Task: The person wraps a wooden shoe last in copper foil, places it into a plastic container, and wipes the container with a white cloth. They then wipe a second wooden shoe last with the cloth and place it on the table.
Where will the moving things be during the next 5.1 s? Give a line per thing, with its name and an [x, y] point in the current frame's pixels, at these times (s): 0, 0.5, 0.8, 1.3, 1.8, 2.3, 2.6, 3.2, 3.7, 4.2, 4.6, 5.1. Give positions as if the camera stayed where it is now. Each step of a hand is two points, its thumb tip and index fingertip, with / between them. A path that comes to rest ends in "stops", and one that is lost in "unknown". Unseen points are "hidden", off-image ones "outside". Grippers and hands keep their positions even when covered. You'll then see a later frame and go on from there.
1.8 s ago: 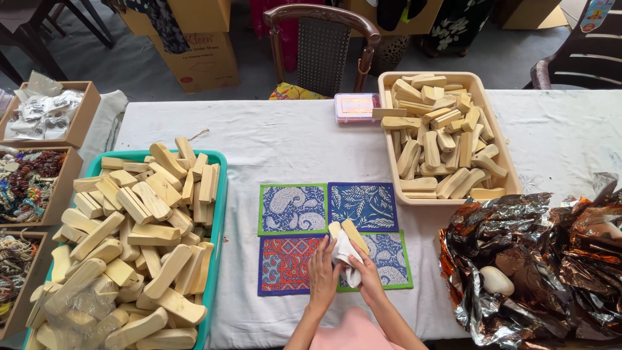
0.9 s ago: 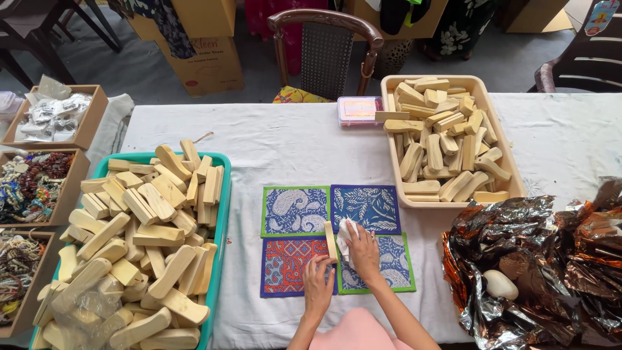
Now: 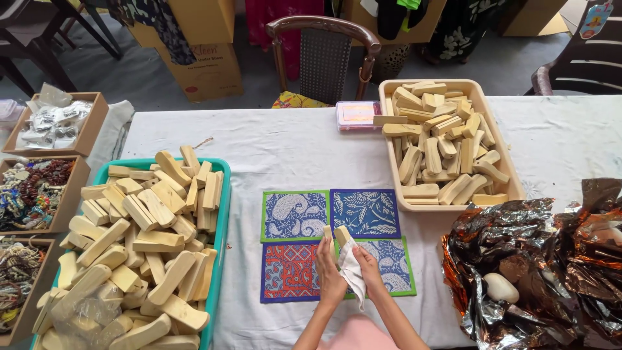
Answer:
white cloth: [352, 269] [364, 257] [365, 243] [357, 244] [360, 246] [349, 267] [355, 267] [362, 255] [358, 267] [370, 241] [360, 251] [352, 266]
wooden shoe last: [345, 240] [359, 257] [367, 257] [363, 257] [365, 258] [338, 240] [334, 253] [363, 270] [337, 260] [367, 268] [358, 265] [342, 241]
left hand: [351, 262]/[326, 237] [356, 261]/[355, 247] [371, 281]/[370, 271] [371, 281]/[358, 251] [367, 279]/[363, 264] [346, 268]/[339, 245] [337, 255]/[317, 234] [363, 277]/[359, 260] [342, 265]/[322, 240] [357, 275]/[358, 266] [359, 275]/[340, 254] [345, 268]/[329, 248]
right hand: [354, 248]/[345, 246] [374, 240]/[362, 239] [377, 239]/[359, 239] [369, 242]/[354, 237] [372, 243]/[361, 241] [349, 251]/[344, 244] [353, 251]/[347, 250] [367, 246]/[361, 243] [358, 253]/[351, 253] [380, 239]/[370, 237] [369, 245]/[358, 242] [353, 253]/[349, 247]

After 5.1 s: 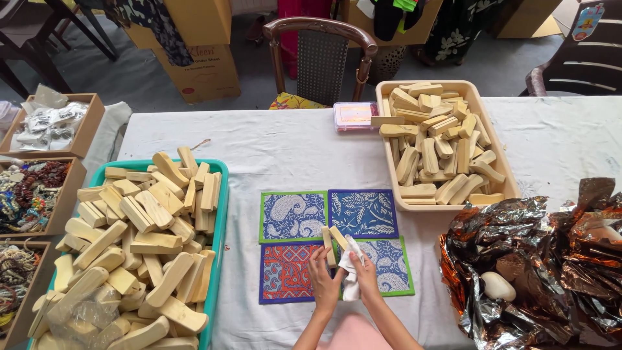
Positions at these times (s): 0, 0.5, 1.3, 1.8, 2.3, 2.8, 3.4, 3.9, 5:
white cloth: [351, 266] [353, 259] [365, 244] [352, 254] [357, 265] [361, 256] [349, 270] [361, 260] [363, 255]
wooden shoe last: [328, 246] [326, 245] [360, 259] [349, 257] [344, 257] [345, 254] [343, 247] [345, 253] [337, 258]
left hand: [344, 268]/[328, 248] [338, 267]/[330, 249] [361, 278]/[354, 255] [358, 276]/[337, 249] [339, 253]/[326, 235] [341, 259]/[331, 250] [349, 266]/[329, 244] [328, 249]/[328, 239] [334, 270]/[323, 254]
right hand: [352, 253]/[348, 247] [351, 266]/[350, 250] [371, 238]/[368, 232] [350, 253]/[350, 243] [348, 258]/[346, 255] [376, 243]/[359, 239] [355, 254]/[346, 249] [366, 249]/[360, 246] [370, 247]/[363, 247]

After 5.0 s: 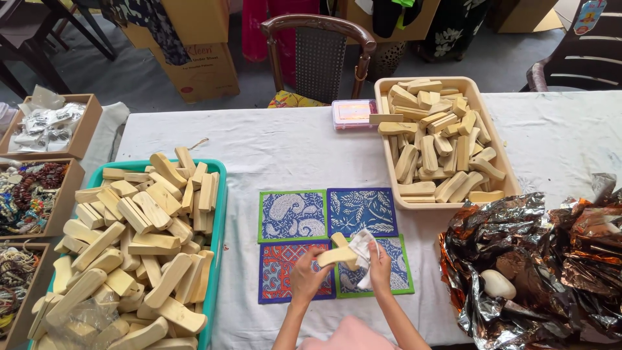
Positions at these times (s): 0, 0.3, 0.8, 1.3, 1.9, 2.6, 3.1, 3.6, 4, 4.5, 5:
white cloth: [363, 253] [342, 240] [358, 249] [356, 268] [419, 248] stops
wooden shoe last: [342, 244] [345, 246] [349, 249] [340, 245] [344, 254] [344, 254] [345, 256] [343, 269] [343, 269] [343, 269] [343, 254]
wooden shoe last: [337, 256] [317, 251] [318, 248] [318, 248] hidden hidden [320, 248] [307, 250] [310, 250] stops
left hand: [334, 268]/[323, 252] [317, 260]/[303, 256] [356, 278]/[350, 255] [347, 272]/[347, 257] [330, 239]/[326, 224] [342, 241]/[327, 220] [327, 256]/[318, 239] [309, 253]/[304, 245] stops
right hand: [370, 244]/[363, 244] [339, 258]/[346, 235] [359, 251]/[352, 250] [358, 264]/[354, 258] [380, 232]/[386, 218] [373, 226]/[384, 208] [343, 253]/[356, 231] [323, 245]/[322, 228] [324, 247]/[329, 228] [331, 250]/[334, 229] [335, 267]/[348, 240]

